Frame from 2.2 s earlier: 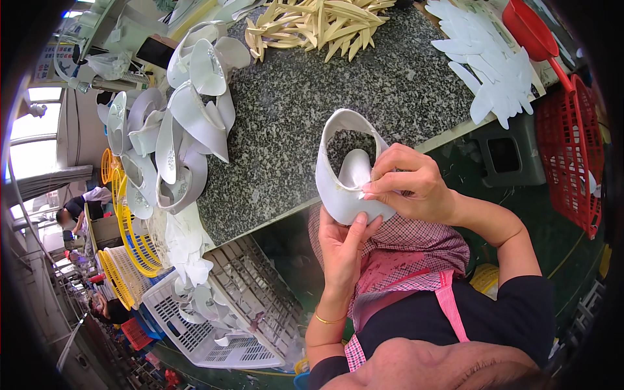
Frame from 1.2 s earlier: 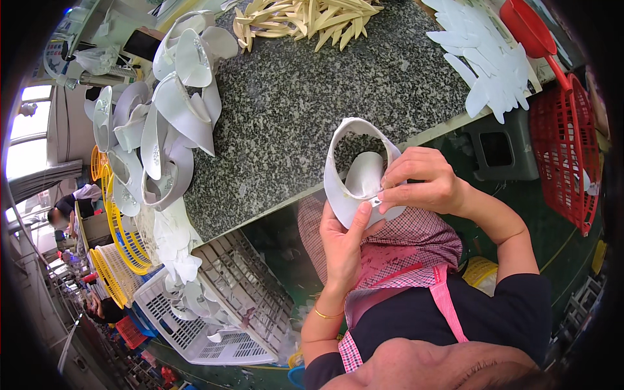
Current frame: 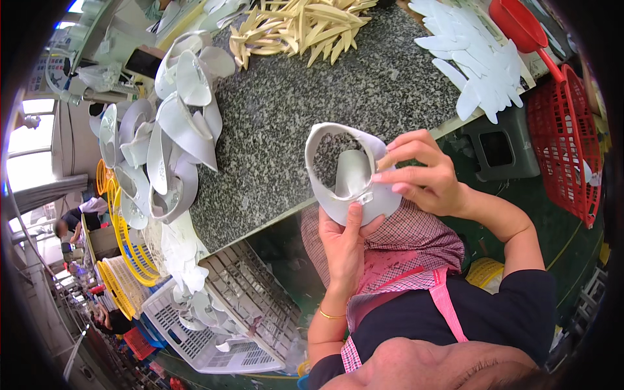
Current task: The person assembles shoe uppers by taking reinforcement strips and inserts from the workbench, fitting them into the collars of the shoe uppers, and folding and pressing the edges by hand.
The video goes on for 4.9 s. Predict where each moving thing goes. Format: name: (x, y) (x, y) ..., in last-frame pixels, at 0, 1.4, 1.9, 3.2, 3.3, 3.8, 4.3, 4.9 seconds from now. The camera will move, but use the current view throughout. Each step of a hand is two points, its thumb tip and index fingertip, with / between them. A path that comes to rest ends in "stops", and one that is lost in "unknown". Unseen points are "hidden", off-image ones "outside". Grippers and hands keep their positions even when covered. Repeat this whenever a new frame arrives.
white shoe upper: (351, 177) (270, 114) stops
white crescent toe insert: hidden hidden hidden (211, 259) (250, 239) (361, 128) (299, 161) (301, 161)
left hand: (352, 202)/(346, 186) (206, 238)/(210, 238) (192, 244)/(186, 233) (207, 261)/(179, 248) (250, 222)/(225, 207) (301, 189)/(311, 169) (298, 182)/(294, 184) (302, 179)/(297, 184)
right hand: (388, 202)/(375, 186) (372, 200)/(387, 194) (230, 244)/(210, 238) (207, 251)/(201, 245) (260, 209)/(258, 203) (384, 110)/(375, 109) (312, 142)/(303, 128) (317, 145)/(309, 130)

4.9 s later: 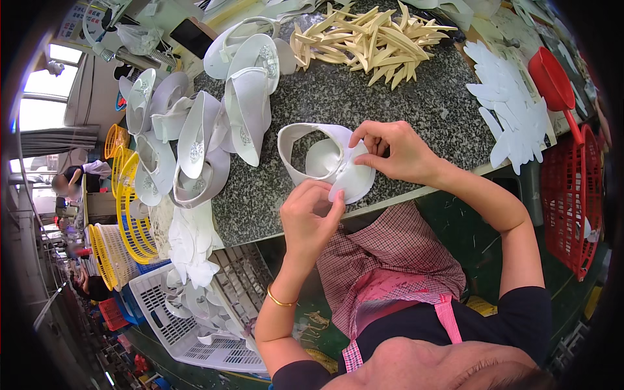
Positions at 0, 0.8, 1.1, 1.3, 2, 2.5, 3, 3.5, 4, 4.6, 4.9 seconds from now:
white shoe upper: (325, 161) (321, 159) (321, 157) (333, 163) (337, 129) (354, 140) (354, 140) (354, 140) (353, 145) stops
white crescent toe insert: (351, 176) (355, 154) (344, 134) (347, 145) (349, 108) (354, 110) (360, 111) (360, 111) (354, 124) stops
tan foam strip: hidden hidden hidden hidden outside (428, 6) (441, 21) (425, 156) (381, 187) (377, 192) (378, 194)
left hand: (341, 192)/(334, 196) (275, 179)/(291, 157) (314, 201)/(303, 192) (368, 187)/(343, 185) (418, 167)/(398, 136) (409, 55)/(402, 15) (401, 36)/(391, 2) (366, 183)/(364, 153) (361, 196)/(369, 177) (377, 209)/(370, 190) (369, 202)/(366, 191)
right hand: (361, 163)/(357, 147) (351, 212)/(330, 192) (404, 158)/(393, 132) (412, 88)/(408, 78) (414, 11)/(409, 6) (385, 24)/(368, 18) (445, 30)/(435, 23) (426, 163)/(423, 149) (385, 193)/(392, 165) (383, 197)/(389, 167) (385, 203)/(391, 174)

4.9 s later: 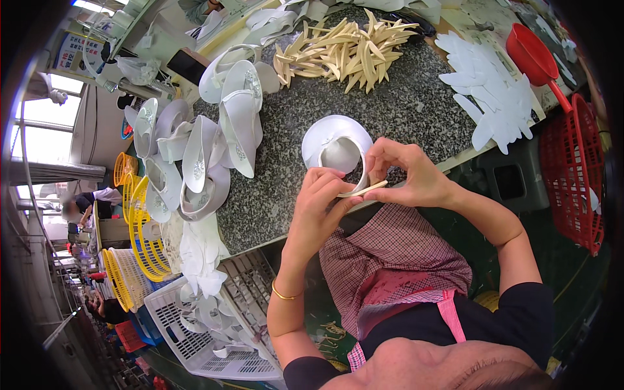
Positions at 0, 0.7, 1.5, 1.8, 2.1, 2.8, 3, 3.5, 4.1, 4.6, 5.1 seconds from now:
white shoe upper: (336, 150) (337, 151) (341, 149) (346, 146) (349, 147) (354, 143) (348, 139) (346, 134) (330, 126) stops
white crescent toe insert: (331, 127) (334, 126) (335, 120) (342, 119) (344, 119) (350, 117) (343, 115) (337, 116) (326, 104) stops
tan foam strip: (363, 190) (359, 190) (362, 189) (358, 188) (359, 183) (362, 183) (365, 174) (358, 173) (336, 158) stops
left hand: (356, 200)/(352, 189) (356, 203)/(352, 194) (346, 202)/(343, 194) (340, 197)/(340, 186) (341, 186)/(341, 177) (346, 181)/(344, 171) (349, 181)/(349, 173) (356, 180)/(352, 174) (357, 163)/(343, 118) (474, 164)/(474, 117) (470, 162)/(472, 117)
right hand: (369, 198)/(371, 170) (371, 184)/(365, 159) (379, 196)/(356, 166) (366, 196)/(363, 180) (367, 193)/(364, 179) (371, 190)/(370, 176) (373, 178)/(375, 167) (372, 178)/(368, 170) (472, 120)/(471, 102) (477, 85)/(478, 82) (473, 52)/(476, 49)

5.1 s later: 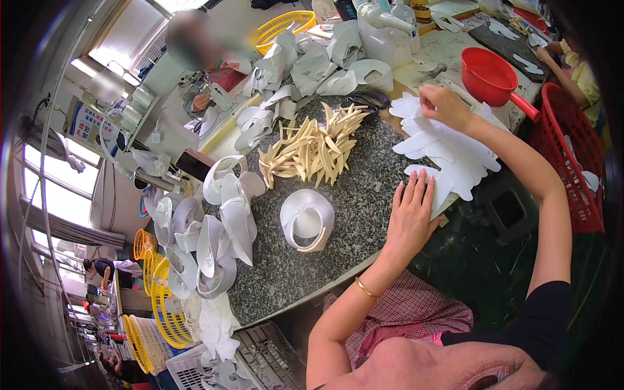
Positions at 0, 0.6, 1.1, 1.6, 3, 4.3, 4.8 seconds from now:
white shoe upper: (307, 219) (307, 219) (307, 219) (307, 219) (293, 272) stops
tan foam strip: (314, 245) (314, 245) (314, 245) (314, 245) (301, 286) (303, 297) (313, 287)
long white reinforcement strip: hidden (409, 20) (363, 219) (324, 225) (319, 307) (322, 321) (329, 319)
left hand: (441, 217)/(431, 176) (442, 218)/(431, 176) (364, 226)/(344, 202) (296, 281)/(283, 262) (302, 300)/(299, 292) (292, 301)/(288, 297) (303, 295)/(300, 279)
right hand: (425, 108)/(427, 104) (419, 19)/(418, 16) (394, 173)/(383, 164) (337, 223)/(338, 220) (328, 302)/(324, 298) (329, 317)/(333, 317) (340, 315)/(342, 313)

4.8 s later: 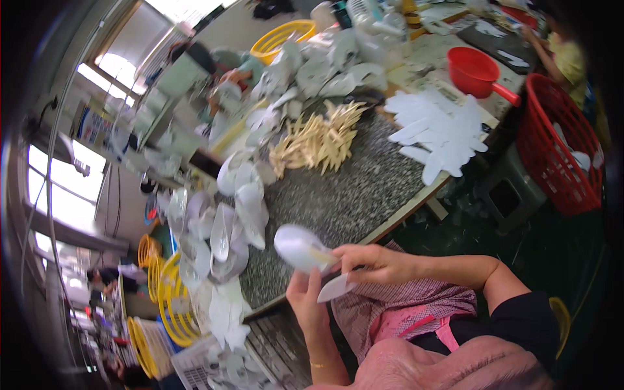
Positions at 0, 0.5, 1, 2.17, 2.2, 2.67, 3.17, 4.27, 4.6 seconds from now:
white shoe upper: (303, 250) (300, 244) (298, 246) (298, 249) (297, 248) (292, 249) (285, 244) (294, 246) (319, 252)
tan foam strip: (323, 256) (305, 233) (305, 234) (310, 242) (310, 242) (305, 245) (285, 239) (319, 245) (330, 250)
long white reinforcement strip: (338, 287) (355, 194) (312, 218) (312, 260) (312, 260) (310, 260) (290, 253) (301, 245) (342, 260)
left hand: (313, 268)/(310, 255) (298, 249)/(288, 237) (299, 250)/(289, 238) (307, 262)/(295, 246) (307, 262)/(295, 247) (302, 266)/(291, 248) (288, 251)/(278, 243) (302, 252)/(289, 246) (344, 271)/(333, 264)
right hand: (349, 282)/(350, 280) (361, 190)/(352, 199) (323, 214)/(320, 221) (327, 260)/(338, 227) (327, 260)/(338, 227) (324, 258)/(334, 227) (312, 241)/(317, 220) (324, 265)/(321, 256) (355, 253)/(346, 235)

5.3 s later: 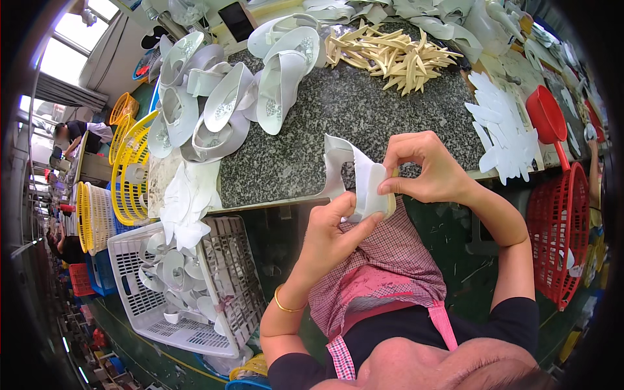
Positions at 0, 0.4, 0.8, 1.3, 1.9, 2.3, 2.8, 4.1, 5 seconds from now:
white shoe upper: (355, 177) (353, 190) (349, 183) (359, 189) (360, 153) (359, 154) (361, 138) (357, 140) (363, 156)
tan foam strip: (391, 205) (384, 220) (371, 224) (377, 233) (363, 190) (364, 193) (364, 177) hidden (379, 194)
long white reinforcement strip: (369, 193) (367, 204) (362, 207) (371, 208) (363, 174) (363, 179) (363, 162) (369, 173) (369, 180)
left hand: (373, 219)/(372, 201) (370, 233)/(361, 222) (356, 226)/(345, 214) (367, 223)/(356, 214) (88, 320)/(82, 274) unknown
right hand: (381, 192)/(388, 178) (376, 202)/(367, 167) (385, 207)/(379, 189) (382, 226)/(379, 206) (381, 188)/(381, 171) (382, 193)/(381, 177) (381, 175)/(380, 157) (384, 183)/(382, 169) (387, 183)/(385, 172)

